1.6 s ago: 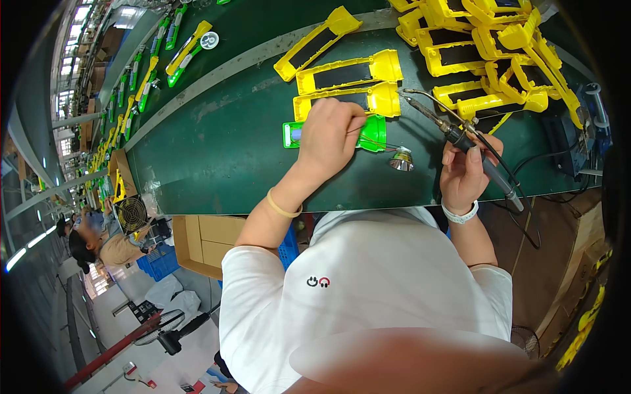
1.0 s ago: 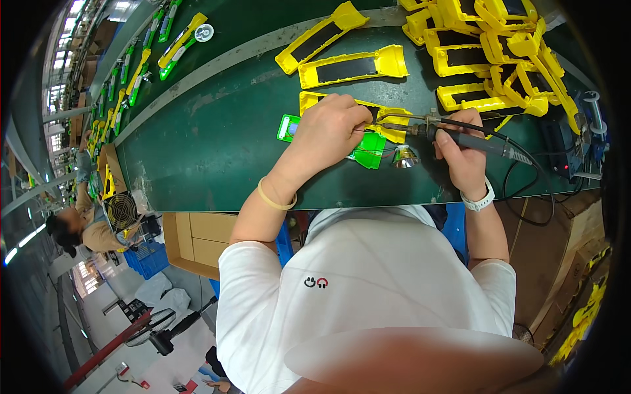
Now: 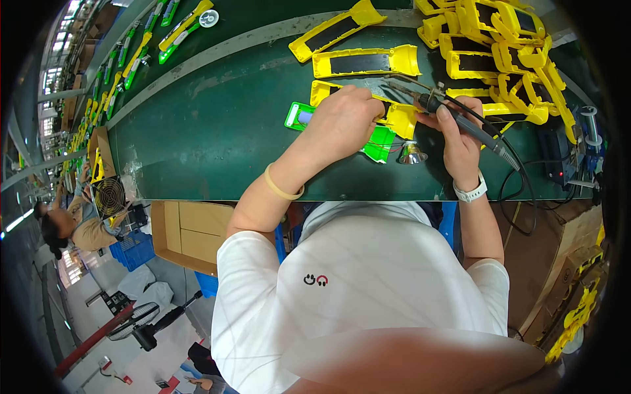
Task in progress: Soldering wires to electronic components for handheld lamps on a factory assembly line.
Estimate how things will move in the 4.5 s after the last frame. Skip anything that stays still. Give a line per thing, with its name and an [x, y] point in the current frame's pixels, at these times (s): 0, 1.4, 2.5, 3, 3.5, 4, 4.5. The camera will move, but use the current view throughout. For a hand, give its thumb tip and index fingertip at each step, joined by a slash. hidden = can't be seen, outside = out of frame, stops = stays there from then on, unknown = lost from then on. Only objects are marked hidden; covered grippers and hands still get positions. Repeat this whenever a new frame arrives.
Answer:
soldering iron: [449, 114] [394, 105] [441, 124] [441, 124] [440, 128] [443, 128] [478, 149]
green lamp body with battery and reflector: [342, 132] [317, 140] [317, 140] [277, 52] [228, 10] stops
yellow lamp shell with solar panel: [365, 106] [345, 105] [345, 117] [272, 38] outside stops
yellow lamp shell with solar panel: [364, 63] [364, 63] [376, 83] [375, 87] [374, 89] [381, 95] [371, 104]
green lamp body with battery and reflector: hidden hidden hidden hidden outside [303, 75] [358, 138]
left hand: [373, 121]/[377, 114] [315, 107]/[318, 102] [313, 98]/[315, 90] [255, 71]/[245, 47] outside [274, 85]/[287, 50] [300, 130]/[289, 99]
right hand: [440, 112]/[451, 103] [377, 106]/[392, 99] [438, 131]/[448, 118] [443, 134]/[446, 120] [445, 145]/[447, 133] [448, 139]/[446, 121] [490, 169]/[488, 139]

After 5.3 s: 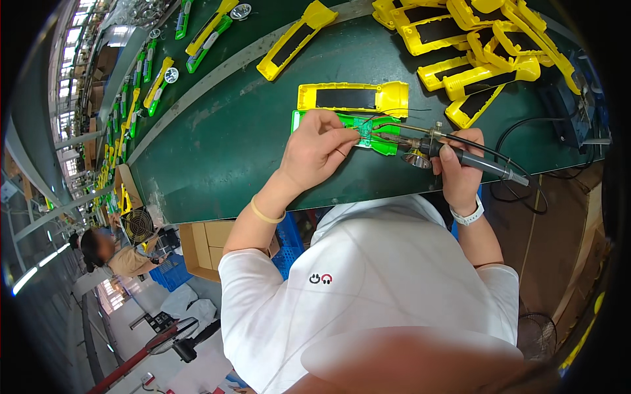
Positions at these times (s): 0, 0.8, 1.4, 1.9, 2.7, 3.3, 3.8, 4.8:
soldering iron: [446, 153] [440, 149] [447, 148] [447, 151] [441, 152] [454, 149] [494, 138] [456, 109]
left hand: [349, 145]/[353, 137] [347, 137]/[349, 134] [346, 131]/[342, 125] [340, 140]/[351, 132] [343, 145]/[355, 140] [343, 142]/[354, 137] [388, 106]/[385, 99] [366, 106]/[367, 103]
right hand: [441, 148]/[453, 142] [425, 148]/[440, 140] [440, 148]/[450, 137] [441, 149]/[451, 140] [432, 150]/[445, 142] [447, 145]/[457, 138] [500, 140]/[500, 130] [440, 108]/[454, 102]

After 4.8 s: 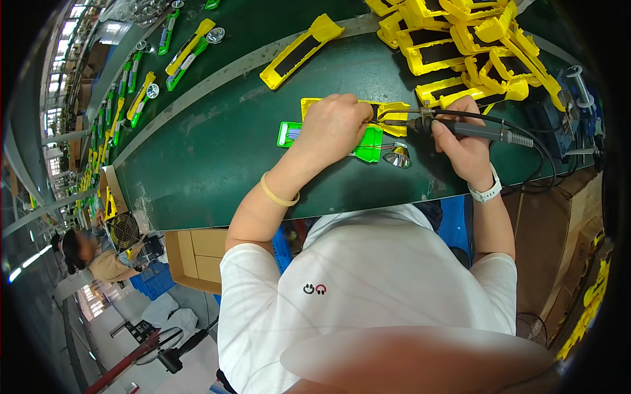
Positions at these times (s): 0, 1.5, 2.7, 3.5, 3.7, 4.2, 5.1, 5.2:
soldering iron: [449, 127] [434, 105] [398, 109] [453, 130] [459, 132] [464, 138] [446, 123] [451, 120]
yellow lamp shell with solar panel: [357, 114] [359, 111] [351, 110] [361, 111] [360, 112] [306, 81] [317, 108] [346, 145]
green lamp body with battery and reflector: [331, 141] [331, 141] [331, 141] [331, 141] [331, 141] [307, 100] [317, 129] [336, 162]
left hand: [362, 121]/[364, 119] [339, 124]/[335, 114] [323, 111]/[321, 109] [325, 108]/[324, 103] [338, 98]/[336, 89] [285, 110]/[268, 91] [289, 134]/[280, 112] [316, 170]/[312, 141]
right hand: [433, 126]/[447, 121] [416, 101]/[430, 93] [379, 111]/[393, 104] [444, 125]/[456, 119] [457, 127]/[469, 122] [462, 136]/[472, 128] [448, 140]/[465, 128] [454, 135]/[467, 121]

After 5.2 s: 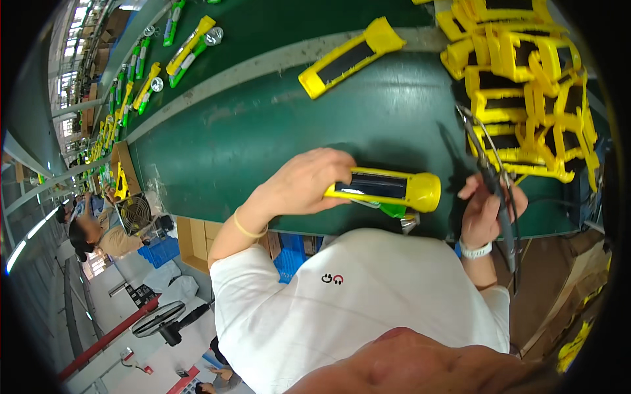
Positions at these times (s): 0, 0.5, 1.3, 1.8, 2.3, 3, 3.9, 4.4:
soldering iron: [492, 181] [493, 189] [448, 221] [454, 217] [447, 216] [468, 212] [467, 213] [474, 212]
yellow lamp shell with solar panel: [382, 187] [387, 169] stops
left hand: [344, 200]/[345, 172] [331, 167]/[327, 145] [352, 213]/[360, 211] [359, 208]/[362, 207] [359, 207]/[362, 205] [357, 208]/[359, 203] [363, 191]/[358, 187] [361, 192]/[356, 189]
right hand: [491, 199]/[506, 185] [497, 202]/[506, 187] [432, 220]/[445, 209] [438, 218]/[452, 205] [434, 217]/[445, 205] [454, 212]/[466, 199] [462, 212]/[473, 198] [470, 211]/[480, 197]

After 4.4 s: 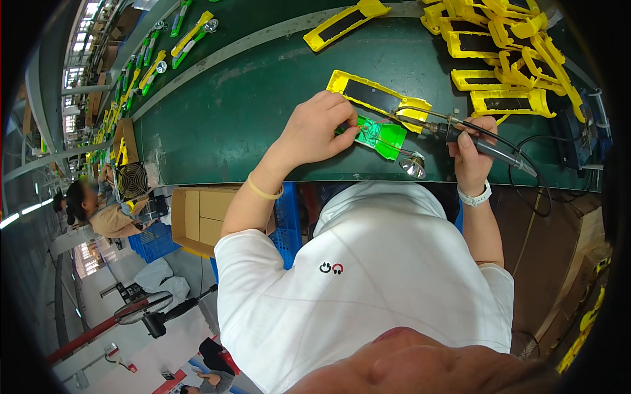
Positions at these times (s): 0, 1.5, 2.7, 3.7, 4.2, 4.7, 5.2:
soldering iron: [465, 139] [444, 105] [413, 114] [454, 103] [455, 106] [466, 102] [469, 106]
yellow lamp shell with solar panel: [377, 98] [371, 96] [366, 96] [375, 102] [377, 102] [368, 124] [354, 100]
green lamp body with battery and reflector: [359, 131] [358, 130] [358, 130] [358, 130] [358, 130] [358, 143] [350, 116]
left hand: [353, 128]/[348, 123] [333, 101]/[329, 99] [341, 100]/[339, 99] [341, 99]/[337, 98] [338, 86]/[335, 83] [341, 141]/[344, 118] [335, 120]/[324, 94]
right hand: [460, 135]/[468, 127] [434, 107]/[445, 97] [395, 112]/[408, 107] [450, 99]/[458, 95] [447, 102]/[455, 96] [466, 102]/[475, 96] [466, 105]/[475, 99]

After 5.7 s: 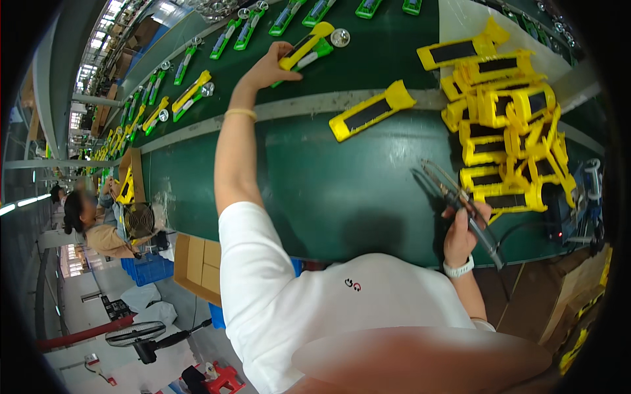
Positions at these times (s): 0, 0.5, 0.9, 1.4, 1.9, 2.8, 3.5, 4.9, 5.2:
soldering iron: [463, 212] [457, 213] [479, 222] [477, 218] [460, 219] [440, 221] [448, 221] [442, 225] [461, 187]
yellow lamp shell with solar panel: [304, 46] [286, 55] stops
green lamp body with battery and reflector: [303, 61] [284, 74] stops
yellow lamp shell with solar panel: [370, 112] [370, 112] [370, 110] [369, 162] stops
green lamp body with battery and reflector: [287, 15] [269, 8] [382, 160] [368, 194] [363, 191] [367, 191] stops
left hand: [297, 73]/[290, 49] [267, 27]/[249, 24] [360, 172]/[361, 142] [313, 187]/[317, 158] [362, 209]/[369, 200] [367, 198]/[368, 193] [371, 198]/[371, 191] [361, 205]/[373, 201] [372, 207]/[378, 197]
right hand: [459, 213]/[466, 203] [450, 223]/[461, 211] [477, 237]/[491, 220] [481, 228]/[489, 212] [451, 215]/[462, 206] [426, 218]/[439, 211] [433, 217]/[445, 210] [429, 221]/[442, 213] [458, 185]/[464, 175]

